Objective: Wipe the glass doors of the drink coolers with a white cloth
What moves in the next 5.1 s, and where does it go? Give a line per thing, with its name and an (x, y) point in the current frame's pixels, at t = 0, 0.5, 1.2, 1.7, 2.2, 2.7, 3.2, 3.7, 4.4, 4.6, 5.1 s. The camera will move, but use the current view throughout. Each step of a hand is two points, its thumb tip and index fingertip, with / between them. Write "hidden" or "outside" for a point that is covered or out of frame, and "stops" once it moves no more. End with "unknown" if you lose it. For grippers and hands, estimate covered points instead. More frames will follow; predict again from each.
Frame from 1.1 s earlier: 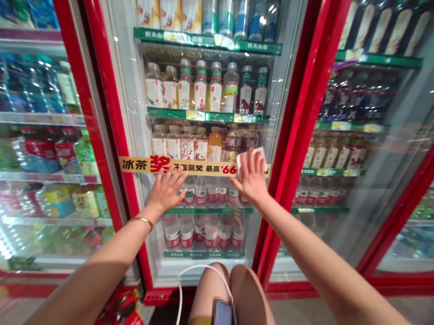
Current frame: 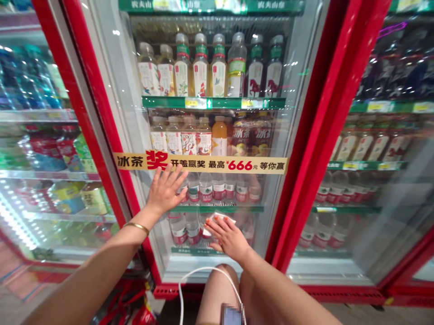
white cloth: (219, 226) (231, 217) (248, 179) (270, 192) (261, 201) (255, 202) (256, 187) (228, 200) (269, 194) (227, 200) (229, 209)
left hand: (184, 189)/(186, 173) (176, 207)/(176, 190) (177, 208)/(176, 193) (177, 209)/(176, 194) (176, 209)/(176, 195) (178, 206)/(177, 192) (183, 197)/(179, 184) (189, 187)/(185, 170) (188, 189)/(185, 172) (178, 192)/(174, 176) (175, 195)/(171, 179)
right hand: (212, 235)/(209, 217) (219, 232)/(221, 211) (229, 196)/(237, 176) (246, 200)/(268, 187) (239, 206)/(260, 194) (231, 205)/(253, 196) (233, 195)/(249, 182) (215, 209)/(226, 192) (242, 198)/(263, 188) (214, 208)/(225, 189) (219, 213)/(229, 196)

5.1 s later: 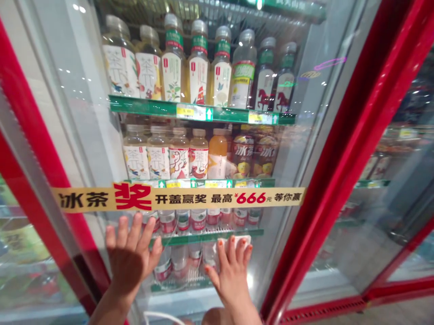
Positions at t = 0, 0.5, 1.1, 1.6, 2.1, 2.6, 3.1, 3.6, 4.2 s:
white cloth: (233, 249) (247, 231) (270, 195) (220, 205) (244, 169) (258, 150) (317, 117) (287, 117) (168, 149)
left hand: (159, 236)/(154, 221) (160, 236)/(153, 222) (160, 234)/(152, 223) (172, 208)/(166, 187) (176, 205)/(168, 183) (170, 203)/(165, 179) (169, 172)/(163, 139) (169, 173)/(160, 137) (148, 170)/(107, 128)
right hand: (219, 252)/(233, 232) (221, 238)/(235, 215) (232, 211)/(255, 188) (207, 223)/(213, 193) (218, 196)/(228, 158) (227, 184)/(237, 144) (256, 147)/(284, 111) (234, 162)/(249, 115) (165, 184)/(134, 153)

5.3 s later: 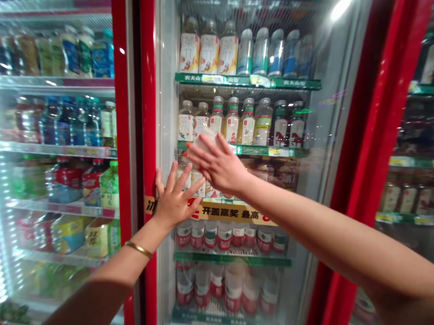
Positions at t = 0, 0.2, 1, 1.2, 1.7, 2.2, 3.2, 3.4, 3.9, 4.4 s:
white cloth: (205, 148) (268, 147) (272, 246) (292, 244) (256, 274) (254, 283) (299, 231) (276, 234) (262, 260) (249, 277)
left hand: (201, 196)/(204, 178) (201, 198)/(206, 181) (207, 197)/(212, 178) (222, 226)/(232, 211) (219, 229)/(231, 214) (220, 231)/(231, 216) (221, 228)/(233, 214) (220, 229)/(232, 215) (222, 228)/(232, 211) (223, 228)/(232, 211)
right hand: (201, 167)/(190, 143) (247, 172)/(251, 145) (252, 252)/(259, 231) (260, 249)/(281, 234) (240, 279)/(253, 258) (240, 287)/(244, 266) (265, 237)/(282, 219) (250, 245)/(261, 224) (247, 267)/(252, 246) (233, 292)/(234, 266)

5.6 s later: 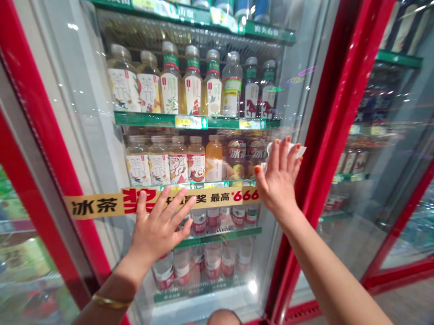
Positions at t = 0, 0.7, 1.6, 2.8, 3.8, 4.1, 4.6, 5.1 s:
white cloth: (285, 156) (223, 171) (181, 159) (231, 231) (278, 204) (246, 232) (265, 233) (274, 228)
left hand: (192, 217)/(197, 199) (182, 220)/(175, 200) (157, 234)/(141, 219) (158, 232)/(139, 217) (157, 233)/(139, 219) (157, 232)/(141, 219) (156, 233)/(139, 219) (197, 243)/(203, 229)
right hand: (244, 179)/(262, 151) (202, 209)/(195, 173) (168, 211)/(155, 175) (220, 245)/(215, 221) (247, 223)/(261, 205) (230, 245)/(234, 225) (240, 243)/(247, 226) (248, 235)/(267, 222)

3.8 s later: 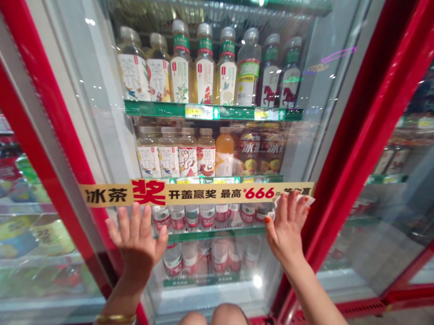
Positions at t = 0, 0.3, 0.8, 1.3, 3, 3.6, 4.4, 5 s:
white cloth: (293, 205) (255, 231) (276, 234) (286, 230) (147, 229) (144, 216) (125, 155) (189, 216)
left hand: (164, 226)/(147, 211) (164, 225)/(148, 211) (164, 225)/(146, 211) (204, 238)/(210, 225) (163, 231)/(162, 207) (173, 223)/(150, 203) (172, 180)/(141, 135) (207, 235)/(221, 204)
right hand: (256, 222)/(274, 204) (238, 243)/(243, 223) (247, 241)/(257, 226) (257, 234)/(279, 223) (247, 228)/(253, 209) stops

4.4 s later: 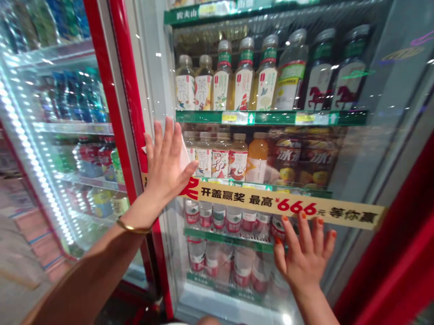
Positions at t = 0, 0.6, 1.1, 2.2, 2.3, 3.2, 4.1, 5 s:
white cloth: (174, 154) (217, 216) (222, 192) (198, 196) (210, 224) (208, 240) (268, 202) (313, 221)
left hand: (206, 179)/(186, 139) (232, 239)/(250, 211) (231, 220)/(257, 194) (218, 216)/(212, 179) (225, 248)/(236, 213) (229, 249)/(225, 222) (261, 261)/(246, 183) (218, 202)/(214, 181)
right hand: (276, 239)/(286, 223) (276, 242)/(288, 225) (287, 205)/(307, 178) (289, 205)/(310, 180) (289, 205)/(310, 180) (291, 207)/(309, 183) (261, 247)/(278, 218) (261, 242)/(301, 208)

